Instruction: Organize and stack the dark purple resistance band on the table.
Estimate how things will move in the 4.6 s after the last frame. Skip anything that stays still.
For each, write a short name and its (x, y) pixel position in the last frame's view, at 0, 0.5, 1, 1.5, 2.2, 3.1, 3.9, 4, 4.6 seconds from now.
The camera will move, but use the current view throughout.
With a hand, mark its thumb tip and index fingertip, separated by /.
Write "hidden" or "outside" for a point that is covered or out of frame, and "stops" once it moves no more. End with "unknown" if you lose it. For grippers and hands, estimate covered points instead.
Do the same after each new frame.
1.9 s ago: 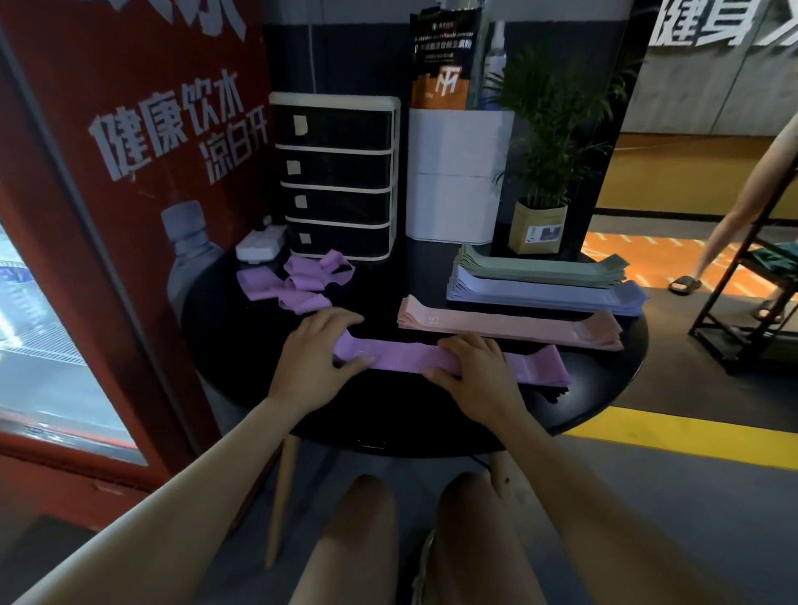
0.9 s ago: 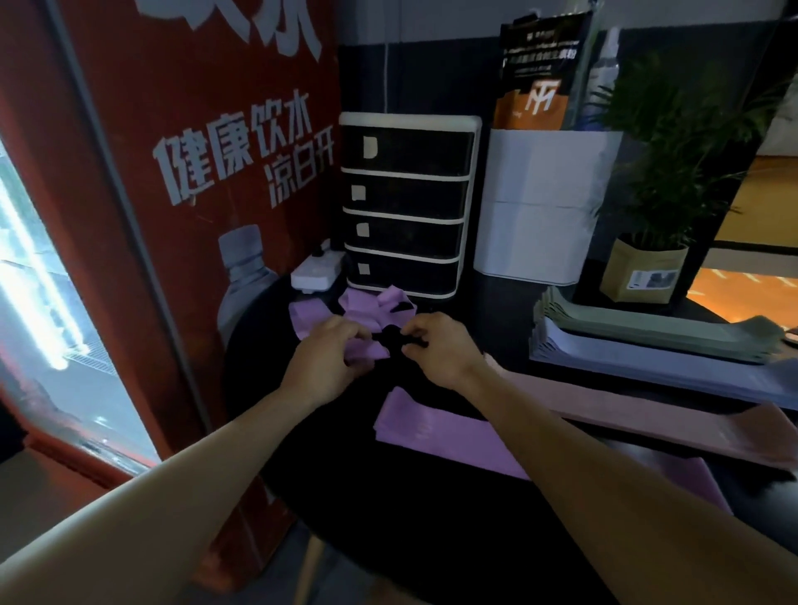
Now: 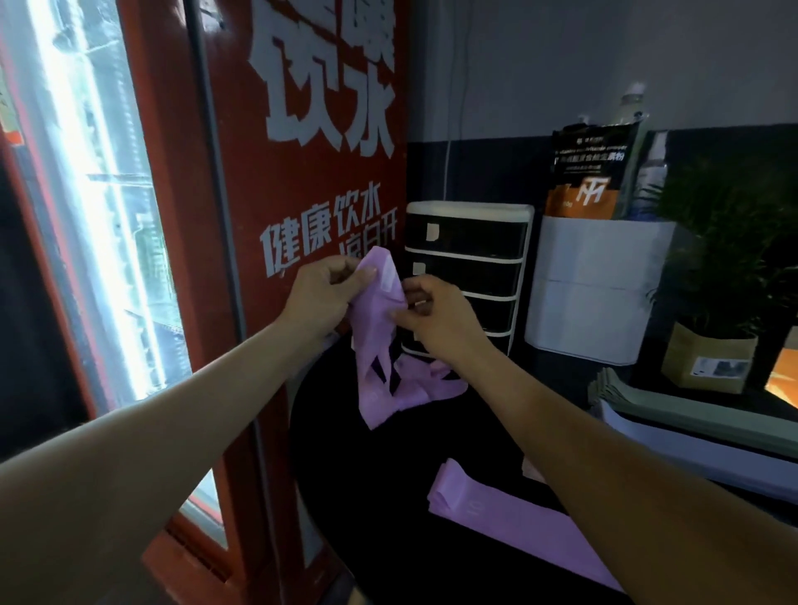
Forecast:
purple resistance band: (374, 331) (366, 361) (357, 353) (391, 391) (407, 411) (543, 445) (582, 515) (583, 526) (573, 534)
left hand: (373, 266)/(376, 281) (358, 262)/(344, 256) (361, 237)/(364, 232) (357, 203)/(369, 226) (465, 255)/(480, 272) (433, 451)/(416, 452) (450, 451)/(448, 459) (450, 463)/(446, 463) (453, 479)/(445, 474)
right hand: (388, 309)/(394, 296) (413, 240)/(404, 237) (387, 274)/(391, 237) (414, 231)/(406, 238) (504, 218)/(483, 254) (749, 435)/(744, 442) outside outside outside/(795, 598)

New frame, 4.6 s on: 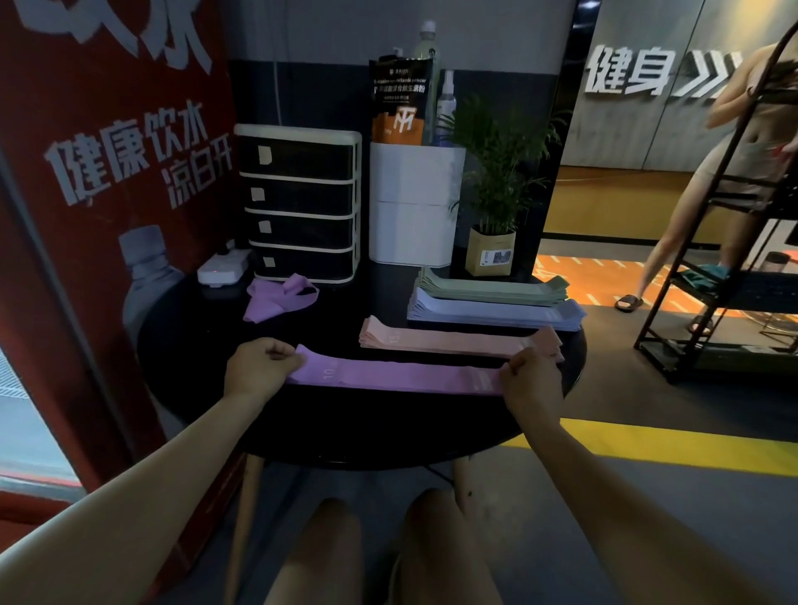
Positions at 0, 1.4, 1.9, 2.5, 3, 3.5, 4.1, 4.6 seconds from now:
purple resistance band: (397, 375) (391, 380) (407, 381) (436, 383) (403, 382) stops
purple resistance band: (279, 297) (279, 297) (279, 297) (279, 297) (279, 297) (283, 291) (278, 274) (316, 246)
left hand: (305, 358)/(297, 355) (367, 388)/(375, 362) (382, 391)/(394, 353) (450, 395)/(455, 363) (327, 313)/(330, 298) (281, 319)/(272, 308) (251, 274)/(251, 266) (248, 222)/(253, 214)
right hand: (508, 362)/(508, 369) (418, 386)/(407, 352) (444, 394)/(428, 349) (478, 395)/(465, 359) (366, 306)/(362, 293) (315, 304)/(306, 294) (315, 263)/(308, 268) (356, 167)/(350, 172)

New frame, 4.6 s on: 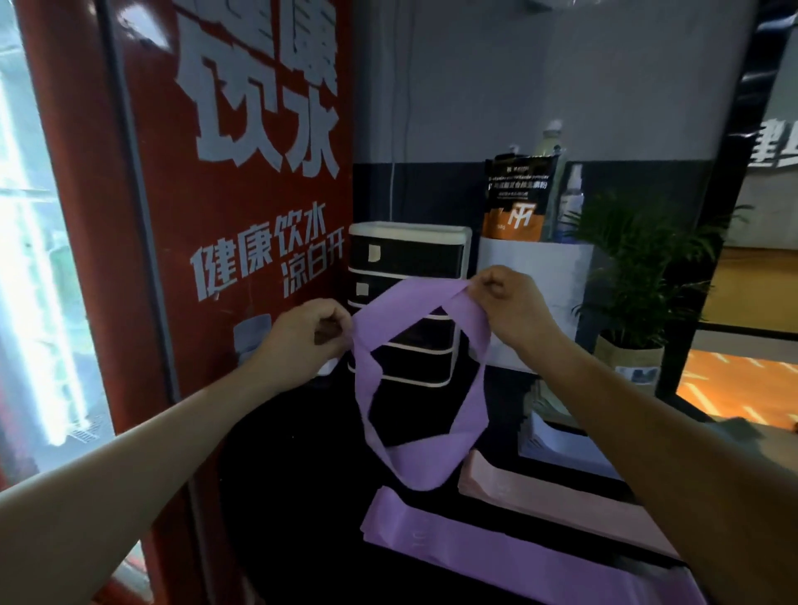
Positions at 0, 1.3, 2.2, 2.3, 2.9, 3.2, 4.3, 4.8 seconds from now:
purple resistance band: (420, 374) (362, 424) (471, 374) (485, 376) (476, 390) (440, 385) (491, 352) (507, 351)
left hand: (349, 337)/(355, 330) (381, 329)/(371, 316) (403, 269)/(413, 254) (407, 269)/(416, 260) (415, 277)/(430, 290) (462, 255)/(482, 256) (443, 370)/(454, 363) (397, 368)/(410, 364)
right hand: (473, 280)/(465, 285) (504, 385)/(502, 386) (530, 251)/(516, 246) (532, 269)/(522, 264) (556, 297)/(536, 309) (466, 294)/(479, 266) (576, 229)/(564, 239) (654, 302)/(650, 306)

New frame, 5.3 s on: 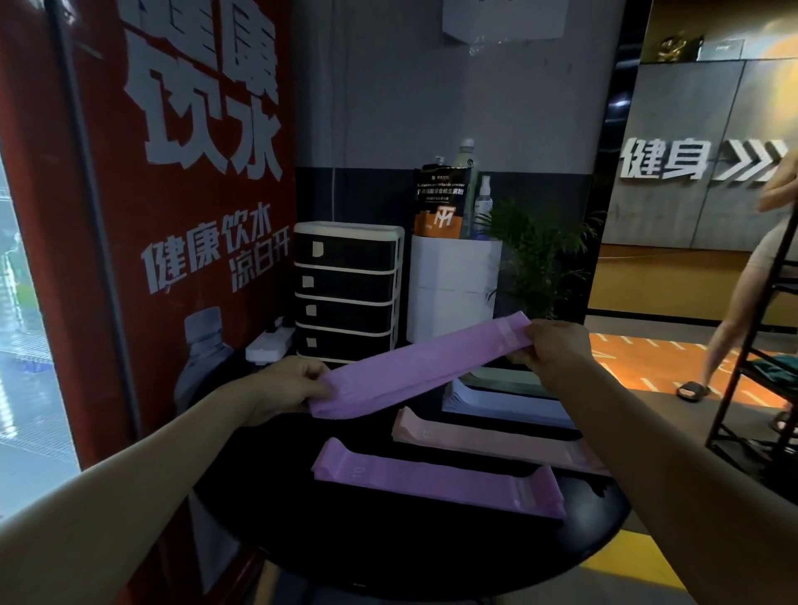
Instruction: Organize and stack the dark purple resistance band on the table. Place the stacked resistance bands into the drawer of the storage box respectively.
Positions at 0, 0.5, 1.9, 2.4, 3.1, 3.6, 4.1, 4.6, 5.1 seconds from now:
purple resistance band: (421, 367) (422, 432) (437, 481) (436, 481) hidden hidden hidden hidden hidden
left hand: (333, 396)/(335, 395) (315, 424)/(323, 406) (336, 457)/(332, 436) (332, 458)/(329, 447) (345, 460)/(349, 434) (344, 476)/(341, 432) (336, 483)/(341, 434) (359, 464)/(364, 438) (346, 380)/(348, 358)
right hand: (523, 334)/(518, 326) (530, 401)/(531, 392) (552, 475)/(567, 484) (567, 487)/(561, 496) (423, 491)/(422, 467) (419, 491)/(424, 457) (397, 491)/(397, 453) (400, 488)/(401, 456) (391, 385)/(400, 367)

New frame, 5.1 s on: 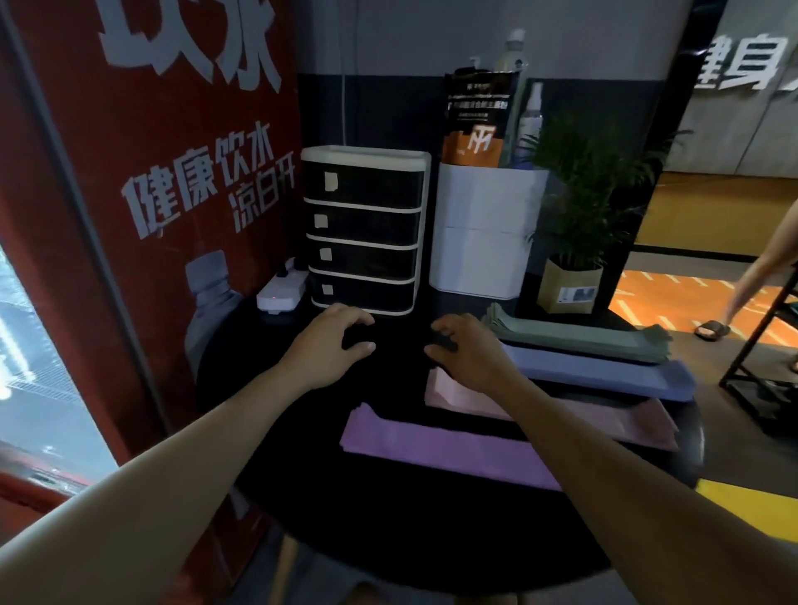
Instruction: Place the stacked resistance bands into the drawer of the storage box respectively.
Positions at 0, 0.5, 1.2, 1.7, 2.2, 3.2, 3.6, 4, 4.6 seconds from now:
stack of purple resistance bands: (480, 454) (480, 454) (480, 454) (480, 454) (480, 454) (480, 454) (476, 449) (474, 452) (416, 436)
black plastic drawer: (363, 186) (363, 186) (363, 186) (358, 186) (344, 191) (339, 202) stops
left hand: (373, 341)/(375, 316) (339, 289)/(337, 276) (307, 197)/(293, 184) (324, 189)/(311, 168) (297, 200)/(289, 180) (333, 334)/(332, 333) (362, 435)/(345, 423) (354, 440)/(350, 440) (309, 407)/(317, 400)
right hand: (425, 346)/(433, 324) (411, 294)/(417, 286) (412, 201)/(425, 201) (399, 201)/(420, 200) (387, 214)/(414, 203) (428, 365)/(445, 364) (451, 465)/(465, 454) (458, 468)/(461, 454) (399, 449)/(403, 443)

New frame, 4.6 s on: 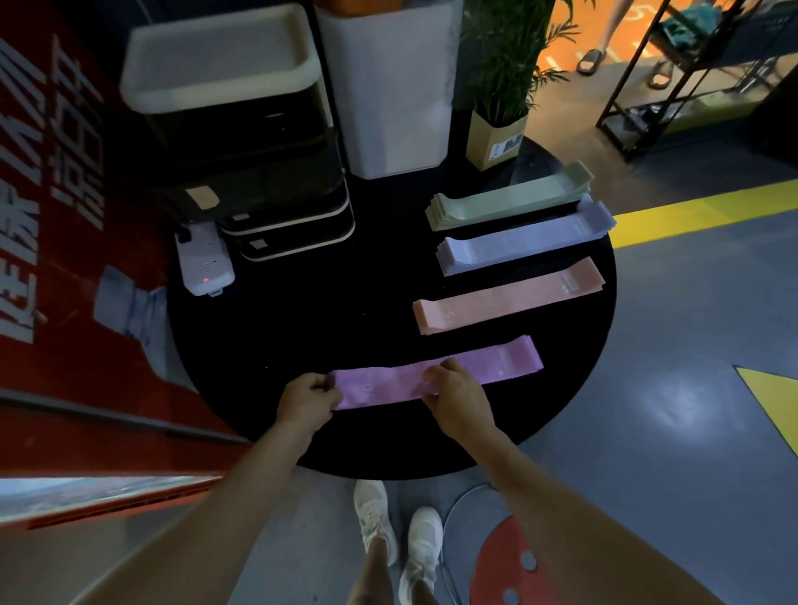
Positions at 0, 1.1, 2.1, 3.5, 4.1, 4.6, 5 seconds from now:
stack of purple resistance bands: (434, 377) (437, 372) (443, 369) (233, 150) (222, 155) (227, 142) hidden
black plastic drawer: (249, 181) (249, 181) (249, 181) (249, 181) (249, 181) (242, 163) (253, 143)
left hand: (339, 394)/(339, 382) (397, 379)/(398, 368) (401, 380)/(398, 361) (180, 157)/(174, 147) (182, 177)/(176, 157) (155, 172)/(144, 149) (185, 154)/(140, 105)
right hand: (426, 391)/(424, 381) (473, 361)/(475, 366) (480, 373)/(486, 378) (273, 121)/(302, 141) (283, 150)/(288, 135) (311, 146)/(318, 130) (310, 129)/(331, 78)

